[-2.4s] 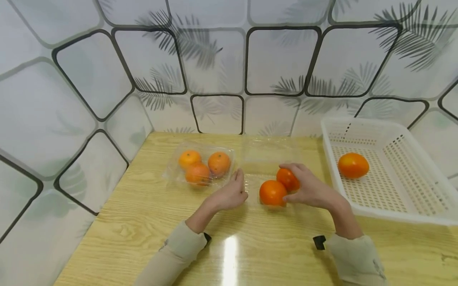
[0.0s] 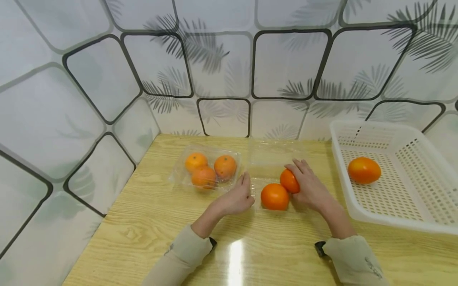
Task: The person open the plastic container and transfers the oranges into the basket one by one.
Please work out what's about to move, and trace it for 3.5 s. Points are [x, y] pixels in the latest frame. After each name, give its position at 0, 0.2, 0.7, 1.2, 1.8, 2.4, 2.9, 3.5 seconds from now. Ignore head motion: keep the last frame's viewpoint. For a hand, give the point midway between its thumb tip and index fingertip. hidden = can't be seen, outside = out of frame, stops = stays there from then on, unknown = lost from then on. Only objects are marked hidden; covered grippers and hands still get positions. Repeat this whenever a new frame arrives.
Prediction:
orange: [289, 180] [288, 180] [287, 180] [288, 179] [291, 177] [292, 175] [296, 167] [313, 150]
right hand: [288, 180] [287, 180] [286, 180] [287, 179] [288, 177] [289, 174] [293, 167] [308, 151]

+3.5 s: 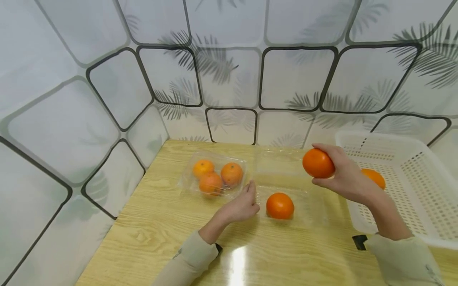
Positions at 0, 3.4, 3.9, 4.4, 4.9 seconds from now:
orange: [318, 163] hidden [396, 186] stops

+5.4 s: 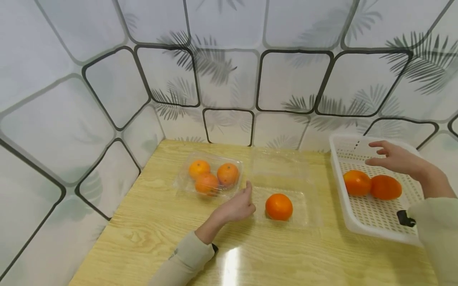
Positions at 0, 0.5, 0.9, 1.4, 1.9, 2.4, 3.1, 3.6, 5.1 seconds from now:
right hand: [367, 154] [340, 148] [308, 172] [293, 187] [288, 194] [288, 196] [286, 200] [285, 202] [280, 202]

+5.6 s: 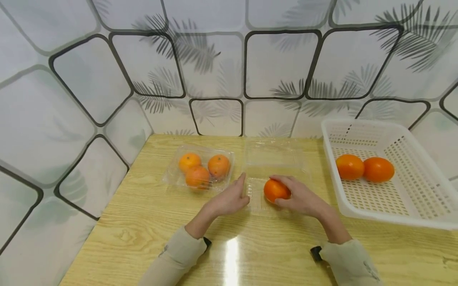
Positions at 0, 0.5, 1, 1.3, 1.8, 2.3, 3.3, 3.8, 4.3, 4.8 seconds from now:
orange: [277, 191] [276, 192] [277, 193] [277, 194] [277, 193] [279, 191] [287, 181] [294, 178] [323, 165] [351, 148]
right hand: [273, 189] [272, 192] [272, 193] [273, 194] [272, 191] [273, 191] [281, 181] [288, 179] [317, 168] [344, 151]

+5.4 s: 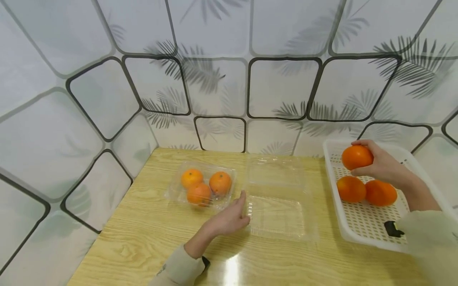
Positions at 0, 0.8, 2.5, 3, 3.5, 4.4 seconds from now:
orange: [357, 157] [347, 160] hidden hidden [342, 172] [345, 177]

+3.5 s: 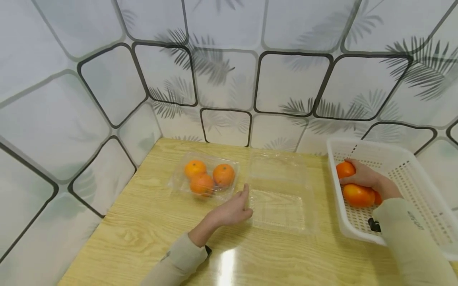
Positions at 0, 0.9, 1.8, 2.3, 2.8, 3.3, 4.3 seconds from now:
left hand: [249, 196] [250, 196] [252, 200] [257, 196] [259, 195] [258, 194] [257, 198]
right hand: [340, 171] [356, 160] [348, 157] [349, 157] [343, 158] [333, 166] [298, 193]

